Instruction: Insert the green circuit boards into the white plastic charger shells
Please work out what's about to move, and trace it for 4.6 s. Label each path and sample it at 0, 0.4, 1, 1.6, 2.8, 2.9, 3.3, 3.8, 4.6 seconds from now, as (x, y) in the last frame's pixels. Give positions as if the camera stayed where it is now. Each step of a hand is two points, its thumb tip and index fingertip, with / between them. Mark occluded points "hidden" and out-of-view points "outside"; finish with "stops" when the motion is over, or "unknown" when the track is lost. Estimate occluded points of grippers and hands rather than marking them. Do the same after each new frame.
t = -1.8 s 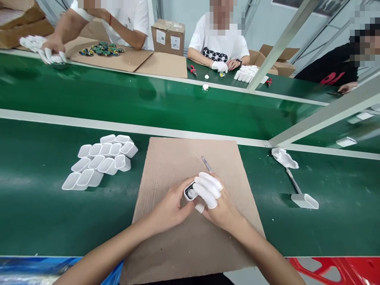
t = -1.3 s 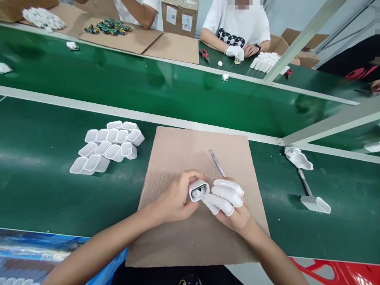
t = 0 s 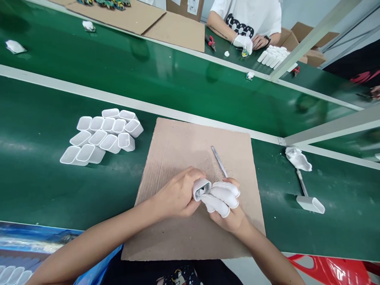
left hand: (201, 192)/(208, 180) (201, 192)/(207, 179) (201, 189)/(206, 187) (201, 189)/(206, 186) (201, 192)/(206, 191) (201, 191)/(206, 190) (200, 188)/(206, 185) stops

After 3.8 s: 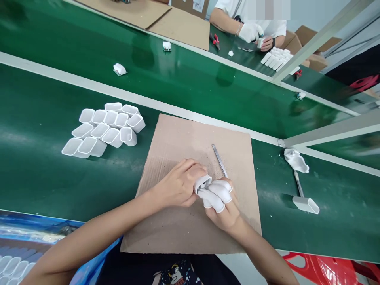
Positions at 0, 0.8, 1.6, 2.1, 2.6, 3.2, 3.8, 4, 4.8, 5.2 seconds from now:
white plastic charger shell: (202, 184) (201, 184) (202, 179) (204, 144) (208, 91) (332, 154) stops
green circuit board: (203, 184) (202, 186) (204, 175) hidden hidden hidden hidden hidden hidden hidden
white plastic charger shell: (72, 146) (72, 146) (72, 146) (72, 146) (71, 154) (96, 150) (180, 158) (193, 154) (198, 189) (197, 194)
green circuit board: (120, 70) (120, 70) (120, 70) (120, 70) (120, 70) (188, 92) (198, 183) (195, 181) (211, 199) (198, 201)
left hand: (197, 184)/(206, 180) (200, 186)/(205, 182) (204, 186)/(203, 162) (124, 162)/(117, 137) (86, 154)/(74, 138) (95, 153)/(94, 141) (178, 168)/(188, 157) (189, 161)/(198, 147) (197, 190)/(212, 174) (197, 191)/(215, 177)
right hand: (207, 194)/(199, 195) (209, 189)/(206, 195) (208, 183)/(212, 171) unknown

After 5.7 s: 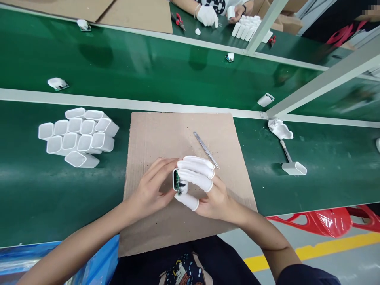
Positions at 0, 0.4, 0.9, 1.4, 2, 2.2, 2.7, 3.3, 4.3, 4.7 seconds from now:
white plastic charger shell: (177, 180) (180, 187) (175, 186) (171, 188) (171, 186) (171, 186) (171, 185) (161, 179) (212, 86) (233, 77)
green circuit board: (180, 184) (182, 180) (179, 185) (177, 189) (178, 186) (178, 186) (178, 185) (176, 173) hidden hidden
white plastic charger shell: (81, 160) (81, 160) (81, 160) (81, 160) (81, 160) (81, 160) (81, 160) (81, 160) (92, 157) (94, 159)
left hand: (176, 180)/(188, 162) (186, 198)/(196, 177) (185, 190)/(189, 182) (174, 188)/(184, 181) (176, 184)/(182, 180) (176, 183)/(181, 179) (172, 183)/(180, 179) (166, 176)/(177, 171) (66, 163)/(55, 153) (83, 160)/(73, 153)
right hand: (180, 192)/(180, 173) (178, 195)/(176, 166) (181, 184)/(176, 173) (189, 193)/(183, 196) (185, 189)/(179, 192) (187, 188)/(178, 195) (183, 191)/(173, 197) (182, 181)/(172, 180) (214, 97)/(219, 92) (187, 98)/(189, 91)

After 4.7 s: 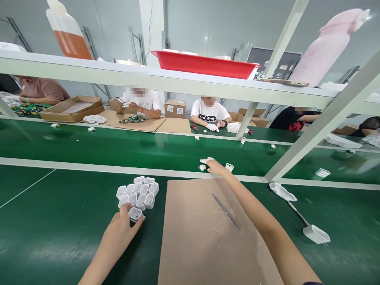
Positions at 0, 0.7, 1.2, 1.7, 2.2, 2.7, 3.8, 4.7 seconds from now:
white plastic charger shell: (135, 215) (184, 200) (197, 210) (199, 222) (209, 228) (212, 239) stops
green circuit board: (202, 168) (204, 235) (213, 234) (236, 210) (237, 210) (235, 220) (232, 218) (231, 220)
left hand: (142, 212)/(133, 207) (187, 207)/(185, 199) (198, 218)/(198, 203) (216, 231)/(202, 221) (213, 238)/(214, 215) (215, 243)/(217, 223) stops
right hand: (206, 168)/(206, 164) (206, 244)/(209, 232) (212, 246)/(206, 237) (230, 230)/(226, 209) (230, 234)/(228, 214) (221, 250)/(224, 231) (219, 248)/(225, 229) (216, 245)/(220, 229)

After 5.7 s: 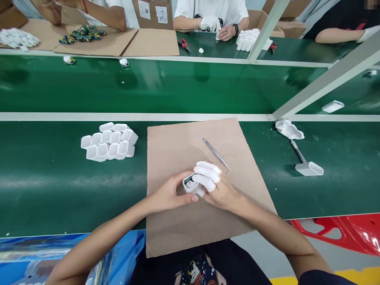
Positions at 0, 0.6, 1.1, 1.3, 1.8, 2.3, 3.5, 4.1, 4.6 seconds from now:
white plastic charger shell: (192, 184) (186, 181) (189, 182) (188, 181) (187, 179) (189, 178) (178, 186) (187, 183) (191, 180)
green circuit board: (191, 183) (186, 181) (189, 181) (189, 182) (188, 179) (189, 178) (178, 186) (188, 184) (191, 182)
left hand: (201, 196)/(205, 178) (182, 185)/(194, 173) (185, 185)/(197, 175) (185, 185)/(197, 176) (185, 184)/(196, 173) (185, 184)/(195, 171) (178, 184)/(187, 173) (185, 183)/(195, 175) (184, 185)/(197, 172)
right hand: (197, 182)/(191, 178) (198, 183)/(195, 183) (197, 181)/(193, 183) (196, 182)/(192, 184) (195, 181)/(186, 181) (196, 180)/(189, 181) (201, 181)/(203, 185) (200, 183)/(191, 185) (198, 190)/(190, 193)

